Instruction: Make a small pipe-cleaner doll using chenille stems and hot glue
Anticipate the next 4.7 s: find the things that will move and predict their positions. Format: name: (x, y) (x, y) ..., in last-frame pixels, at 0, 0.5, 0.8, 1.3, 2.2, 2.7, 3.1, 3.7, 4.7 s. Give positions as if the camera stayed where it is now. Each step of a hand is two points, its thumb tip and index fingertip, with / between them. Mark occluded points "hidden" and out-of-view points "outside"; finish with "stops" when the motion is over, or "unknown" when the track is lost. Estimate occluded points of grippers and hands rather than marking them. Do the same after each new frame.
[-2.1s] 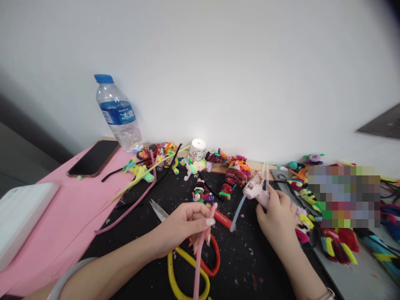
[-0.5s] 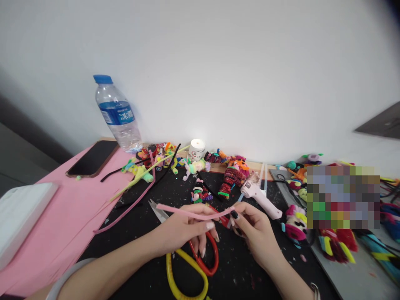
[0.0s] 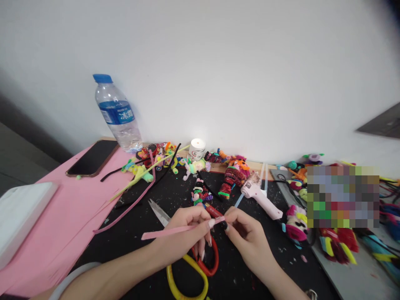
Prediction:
pink pipe cleaner: (184, 229) (182, 231) (181, 229) (181, 234) (181, 228) (179, 234) (178, 234) (178, 237) (179, 233)
left hand: (217, 219)/(212, 229) (216, 220)/(208, 232) (216, 219)/(208, 231) (215, 219)/(212, 230) (214, 216)/(211, 227) (214, 222)/(210, 234) (216, 223)/(209, 237) (215, 221)/(210, 233) (216, 222)/(209, 238)
right hand: (223, 222)/(224, 230) (223, 227)/(220, 234) (220, 226)/(213, 228) (227, 225)/(216, 217) (223, 211)/(223, 229) (222, 216)/(220, 233) (218, 217)/(219, 232) (219, 218)/(221, 233) (221, 221)/(224, 239)

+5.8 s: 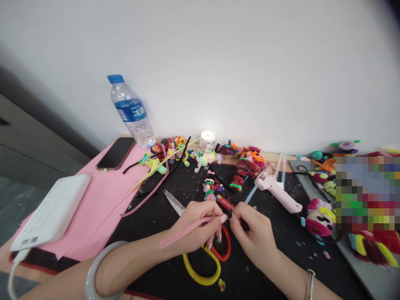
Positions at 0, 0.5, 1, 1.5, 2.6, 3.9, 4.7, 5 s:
pink pipe cleaner: (192, 227) (190, 226) (189, 234) (189, 240) (189, 207) (183, 201) (182, 209) (182, 208)
pale pink hot glue gun: (272, 184) (272, 184) (272, 184) (272, 184) (272, 184) (302, 185) (259, 210) (259, 209)
left hand: (227, 216)/(221, 229) (226, 215)/(220, 225) (225, 216)/(218, 224) (226, 216)/(219, 223) (216, 200)/(211, 214) (204, 187)/(201, 199) (204, 188)/(201, 203) (203, 188)/(200, 203)
right hand: (231, 214)/(237, 229) (232, 213)/(237, 228) (232, 214)/(237, 229) (233, 214)/(238, 230) (246, 207)/(248, 225) (281, 189)/(280, 185) (248, 216)/(245, 216) (248, 215)/(248, 218)

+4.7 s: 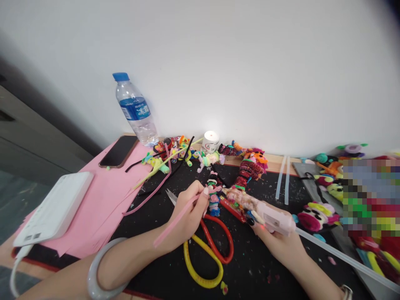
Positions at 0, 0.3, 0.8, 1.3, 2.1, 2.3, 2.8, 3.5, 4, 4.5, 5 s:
pink pipe cleaner: (185, 209) (185, 208) (185, 210) (187, 213) (187, 212) (187, 211) (186, 209) (181, 205) (185, 190) (207, 201) (206, 200)
pale pink hot glue gun: (264, 212) (263, 212) (260, 215) (258, 217) (258, 216) (259, 216) (262, 211) (277, 180) (274, 183) (275, 187) (275, 187)
left hand: (207, 189)/(204, 204) (207, 189)/(203, 204) (208, 191)/(203, 206) (210, 192)/(204, 205) (210, 191)/(205, 205) (209, 190)/(204, 205) (208, 190)/(203, 205) (204, 187)/(200, 202) (210, 186)/(207, 200) (227, 207)/(223, 222) (228, 207)/(221, 219)
right hand: (252, 219)/(249, 219) (252, 218)/(251, 220) (250, 221)/(254, 229) (248, 221)/(254, 229) (249, 220)/(255, 228) (249, 221)/(253, 227) (250, 218)/(248, 218) (274, 194)/(283, 181) (278, 190)/(287, 174) (241, 219)/(236, 224) (238, 220)/(232, 224)

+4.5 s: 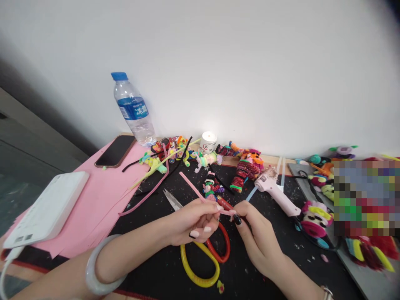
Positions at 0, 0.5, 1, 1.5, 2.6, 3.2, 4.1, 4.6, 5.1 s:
pink pipe cleaner: (204, 200) (203, 199) (202, 199) (202, 200) (200, 211) (195, 214) (200, 221) (198, 222) (197, 224)
left hand: (223, 206)/(219, 220) (225, 206)/(217, 218) (223, 203)/(221, 212) (224, 203)/(218, 215) (227, 212)/(218, 222) (225, 209)/(220, 218) (232, 222)/(224, 231) stops
right hand: (237, 218)/(232, 223) (234, 218)/(228, 222) (235, 213)/(230, 212) (236, 213)/(235, 220) (236, 217)/(235, 227) (244, 214)/(233, 209) (245, 214)/(239, 234) (241, 218)/(236, 235) (237, 218)/(235, 234)

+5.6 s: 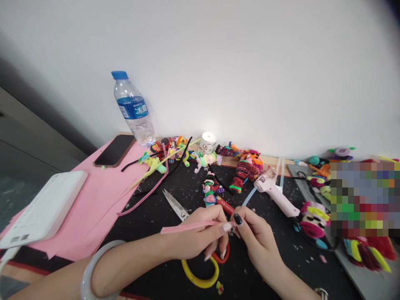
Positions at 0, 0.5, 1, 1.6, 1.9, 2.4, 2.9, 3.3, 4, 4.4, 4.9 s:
pink pipe cleaner: (198, 225) (203, 223) (200, 209) (201, 202) (202, 198) (205, 198) (205, 199) (208, 195) (223, 197) (218, 198) (261, 207)
left hand: (234, 225)/(224, 233) (230, 221)/(224, 232) (228, 216)/(222, 228) (227, 212)/(221, 224) (224, 207)/(223, 218) (228, 212)/(225, 225) (227, 214)/(222, 225) (228, 211)/(221, 228) (228, 216)/(217, 235) (227, 212)/(218, 235) (236, 235)/(228, 227)
right hand: (235, 218)/(237, 234) (232, 217)/(238, 232) (233, 217)/(235, 232) (240, 213)/(238, 232) (240, 219)/(235, 214) (234, 221)/(233, 222) (235, 222)/(232, 224) (235, 223)/(231, 230) (228, 233)/(223, 243) (235, 223)/(236, 219) (245, 208)/(244, 210)

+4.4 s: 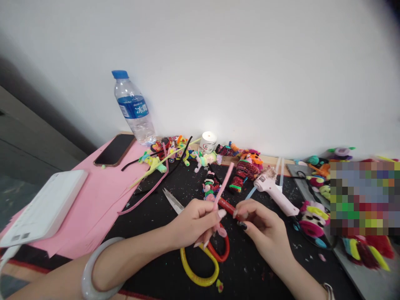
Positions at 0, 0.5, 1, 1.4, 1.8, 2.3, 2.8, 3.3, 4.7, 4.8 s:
pink pipe cleaner: (218, 197) (260, 206) (270, 221) (273, 231) (267, 232) (266, 226) (265, 227) (264, 227) (275, 219) (275, 219)
left hand: (227, 211)/(218, 234) (235, 233)/(228, 226) (231, 228)/(227, 220) (232, 227)/(226, 213) (226, 213)/(217, 204) (223, 212)/(220, 196) (226, 219)/(226, 208) (227, 219)/(228, 217) (221, 208)/(224, 198) (217, 203)/(223, 193)
right hand: (235, 222)/(236, 218) (245, 207)/(244, 209) (239, 216)/(243, 218) (236, 218)/(240, 223) (237, 217)/(234, 218) (240, 209)/(235, 213) (239, 213)/(234, 217) (238, 214)/(234, 219) (252, 200)/(248, 206) (252, 199)/(248, 206)

